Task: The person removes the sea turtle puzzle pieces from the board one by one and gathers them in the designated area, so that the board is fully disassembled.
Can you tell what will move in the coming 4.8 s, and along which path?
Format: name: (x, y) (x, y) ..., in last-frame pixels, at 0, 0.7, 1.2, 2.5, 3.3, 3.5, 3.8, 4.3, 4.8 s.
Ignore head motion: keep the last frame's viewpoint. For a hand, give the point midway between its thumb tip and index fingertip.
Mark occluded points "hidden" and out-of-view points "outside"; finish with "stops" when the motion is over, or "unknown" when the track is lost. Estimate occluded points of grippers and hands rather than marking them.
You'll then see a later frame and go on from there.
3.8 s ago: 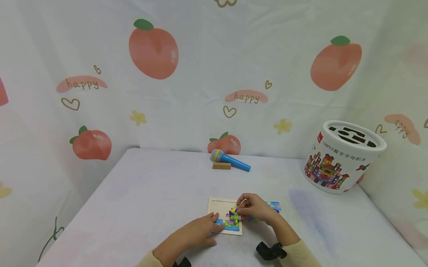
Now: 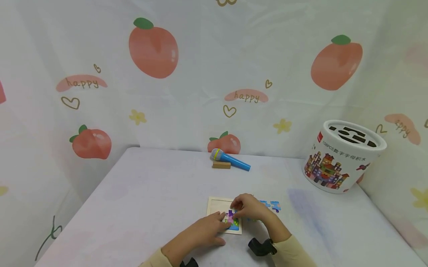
purple and pink edge puzzle piece: (231, 214) (231, 214) (231, 215) (266, 213) (278, 218) stops
right hand: (229, 215) (229, 214) (230, 214) (265, 212) (279, 218) (280, 218) (279, 221) (280, 222) (277, 220)

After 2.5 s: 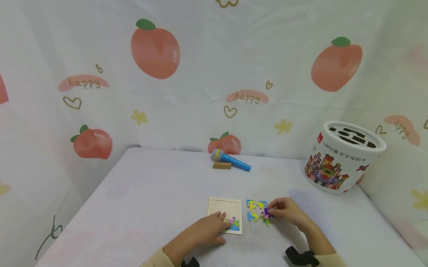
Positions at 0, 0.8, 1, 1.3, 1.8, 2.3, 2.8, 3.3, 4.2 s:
purple and pink edge puzzle piece: (267, 213) (278, 218) stops
right hand: (266, 212) (279, 218) (280, 218) (280, 221) (280, 222) (278, 220) (244, 212) (217, 218) (213, 219)

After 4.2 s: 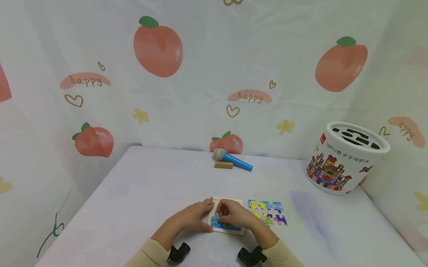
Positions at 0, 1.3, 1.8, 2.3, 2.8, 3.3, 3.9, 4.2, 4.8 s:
blue corner puzzle piece: (216, 221) (244, 223) (255, 227) (255, 230) stops
right hand: (215, 218) (243, 219) (254, 224) (257, 233) (255, 237) (254, 233) (232, 224) (225, 224) (225, 226)

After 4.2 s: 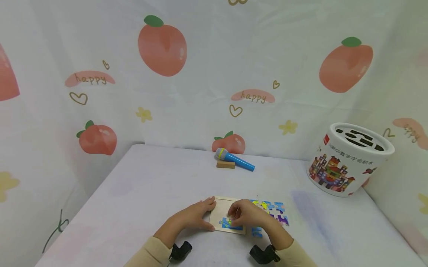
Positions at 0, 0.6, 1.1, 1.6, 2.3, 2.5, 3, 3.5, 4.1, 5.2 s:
blue and green edge puzzle piece: (227, 223) (226, 223) (226, 222) (233, 222) (256, 227) (260, 229) (270, 232) (272, 234) stops
right hand: (227, 224) (227, 226) (227, 224) (233, 221) (256, 226) (262, 227) (271, 233) (274, 237) (273, 239) (268, 230)

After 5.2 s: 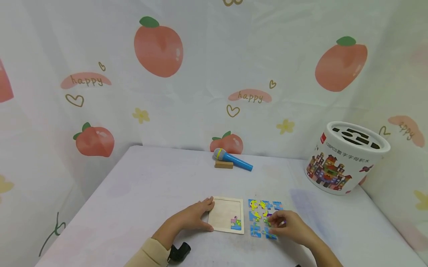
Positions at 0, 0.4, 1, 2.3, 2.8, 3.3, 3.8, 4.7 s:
pink, green and blue corner puzzle piece: (236, 223) (236, 223) (236, 223) (235, 223) (242, 224) (258, 226) (274, 226) hidden
right hand: (266, 230) (253, 226) (238, 223) (233, 221) (240, 221) (256, 223) (273, 225) unknown

